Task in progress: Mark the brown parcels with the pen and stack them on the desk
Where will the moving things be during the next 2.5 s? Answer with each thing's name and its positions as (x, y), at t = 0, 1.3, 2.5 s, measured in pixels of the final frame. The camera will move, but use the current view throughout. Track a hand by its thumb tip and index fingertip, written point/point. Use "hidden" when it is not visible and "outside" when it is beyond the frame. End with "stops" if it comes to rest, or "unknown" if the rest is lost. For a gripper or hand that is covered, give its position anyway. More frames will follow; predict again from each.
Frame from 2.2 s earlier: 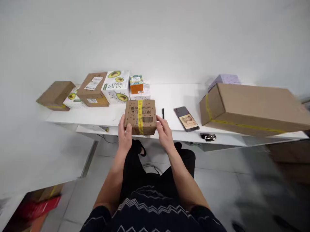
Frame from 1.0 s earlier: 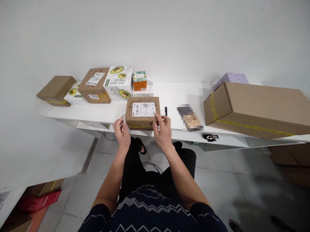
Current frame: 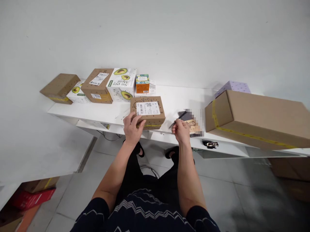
black pen: (177, 120) (159, 106) (170, 115)
right hand: (177, 118)/(178, 124) (151, 108)/(152, 114) (168, 119)/(171, 120)

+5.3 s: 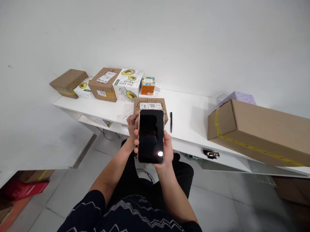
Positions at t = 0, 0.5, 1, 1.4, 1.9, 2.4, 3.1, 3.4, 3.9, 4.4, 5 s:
small patterned brown parcel with white label: hidden hidden (149, 106) (151, 113) (150, 113) (143, 113) (135, 115) (109, 83) (104, 73) (99, 64) (99, 64)
large brown parcel with yellow tape: (258, 132) (258, 132) (258, 132) (258, 132) (258, 132) (258, 132) (258, 132) (258, 132) (258, 132) (235, 119) (202, 102)
smartphone with picture on gray case: (151, 136) (150, 136) (156, 135) (196, 124) (193, 126) (196, 131) stops
right hand: (161, 128)/(140, 124) (161, 129)/(141, 126) (167, 128)/(147, 125) (190, 129)/(198, 123) (187, 128)/(193, 124) (153, 130)/(160, 117) (157, 135)/(159, 125) (167, 140)/(167, 137) (201, 154)/(199, 152) unknown

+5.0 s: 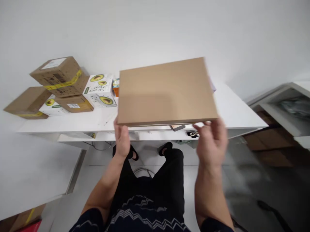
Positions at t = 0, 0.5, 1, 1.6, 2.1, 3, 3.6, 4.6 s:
large brown parcel with yellow tape: (166, 93) (122, 115) (122, 114) (121, 112) (121, 119) (119, 126) (120, 126) (122, 123)
left hand: (126, 126)/(122, 113) (97, 132)/(94, 126) unknown
right hand: (203, 126)/(210, 113) (144, 129)/(148, 117) (140, 128)/(147, 114) (152, 122)/(149, 121) (147, 136)/(146, 128) (153, 136)/(149, 127) (144, 142)/(147, 130) (144, 139)/(146, 132)

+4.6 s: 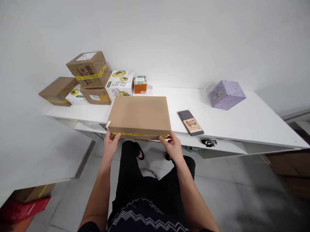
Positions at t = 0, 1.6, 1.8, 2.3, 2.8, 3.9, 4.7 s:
large brown parcel with yellow tape: (139, 117) (144, 109) (145, 109) (146, 105) stops
black pen: hidden hidden hidden (183, 108) (217, 88) (175, 92) hidden
left hand: (120, 133)/(115, 126) (122, 126)/(108, 110) (130, 120)/(119, 105) (143, 113)/(140, 106) (144, 115)/(141, 109) stops
right hand: (159, 136)/(161, 130) (171, 121)/(171, 119) (170, 122)/(171, 120) (181, 116)/(181, 120) (189, 94)/(185, 95) (160, 95)/(160, 100) (171, 120)/(171, 121)

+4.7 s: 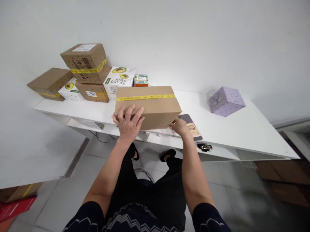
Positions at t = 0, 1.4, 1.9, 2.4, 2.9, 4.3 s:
smartphone with picture on gray case: (191, 127) (191, 146) (155, 139) (159, 121) (158, 122) (196, 132)
right hand: (171, 124)/(171, 125) (200, 143)/(182, 133) (166, 130)/(145, 127) (170, 115)/(151, 111) (170, 115)/(150, 111) (185, 120)/(182, 118)

